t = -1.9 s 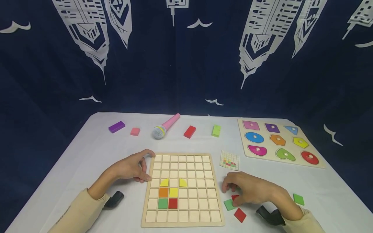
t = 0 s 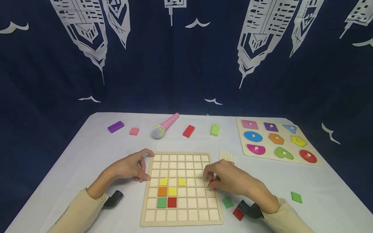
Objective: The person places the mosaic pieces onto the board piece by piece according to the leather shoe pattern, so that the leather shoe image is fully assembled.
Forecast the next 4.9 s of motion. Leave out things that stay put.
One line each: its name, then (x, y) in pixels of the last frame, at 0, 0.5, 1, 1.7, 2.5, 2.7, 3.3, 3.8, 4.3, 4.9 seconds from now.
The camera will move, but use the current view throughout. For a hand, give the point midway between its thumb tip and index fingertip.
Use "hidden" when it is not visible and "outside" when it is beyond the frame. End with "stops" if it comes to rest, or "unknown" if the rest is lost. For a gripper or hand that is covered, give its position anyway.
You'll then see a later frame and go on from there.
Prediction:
red square tile: (212, 183) (192, 194) (189, 198) (189, 202) (190, 203) (192, 206) (182, 203) stops
right hand: (211, 185) (194, 193) (190, 196) (191, 207) (191, 208) (193, 208) (184, 206) (194, 207) (223, 201) (233, 202)

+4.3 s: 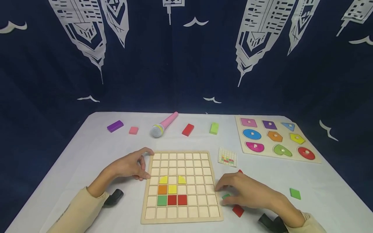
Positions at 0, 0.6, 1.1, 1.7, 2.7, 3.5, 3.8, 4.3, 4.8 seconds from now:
bright green square tile: (295, 194) (295, 194) (295, 194) (295, 194) (288, 188) (226, 178) (204, 188) (193, 197) (192, 199)
right hand: (222, 198) (232, 199) (246, 196) (279, 195) (290, 187) (231, 180) (209, 191) (198, 200) (197, 201)

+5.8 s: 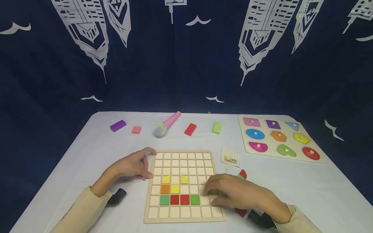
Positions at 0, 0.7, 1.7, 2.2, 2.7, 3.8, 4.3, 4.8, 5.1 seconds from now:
mint green square tile: hidden (230, 200) (211, 194) (207, 198) stops
right hand: (211, 201) (236, 202) (216, 198) (212, 203) (209, 203) (215, 196) (233, 180) (240, 182) (241, 181)

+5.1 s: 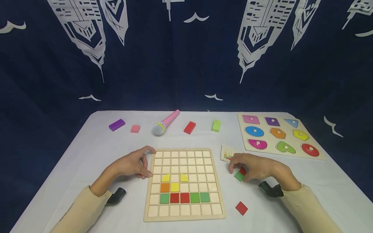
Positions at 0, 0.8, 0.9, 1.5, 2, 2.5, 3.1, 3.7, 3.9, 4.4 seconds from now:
mint green square tile: (240, 176) (225, 176) (220, 177) (192, 188) (185, 189) stops
right hand: (241, 178) (229, 178) (224, 181) (196, 191) (189, 192) (190, 191) (215, 190) (238, 201) (238, 202) (240, 206)

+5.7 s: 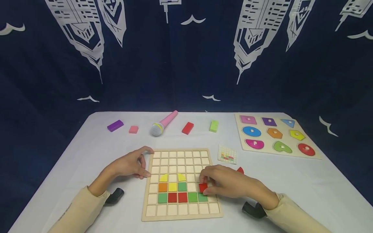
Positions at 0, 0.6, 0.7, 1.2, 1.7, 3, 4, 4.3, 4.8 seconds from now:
red square tile: (203, 188) (191, 186) stops
red quarter-circle tile: (241, 170) (241, 170) (241, 170) (241, 170) hidden (236, 170) (203, 182) stops
right hand: (206, 190) (194, 188) (194, 188) (195, 188) (230, 170) (238, 172) (205, 183) stops

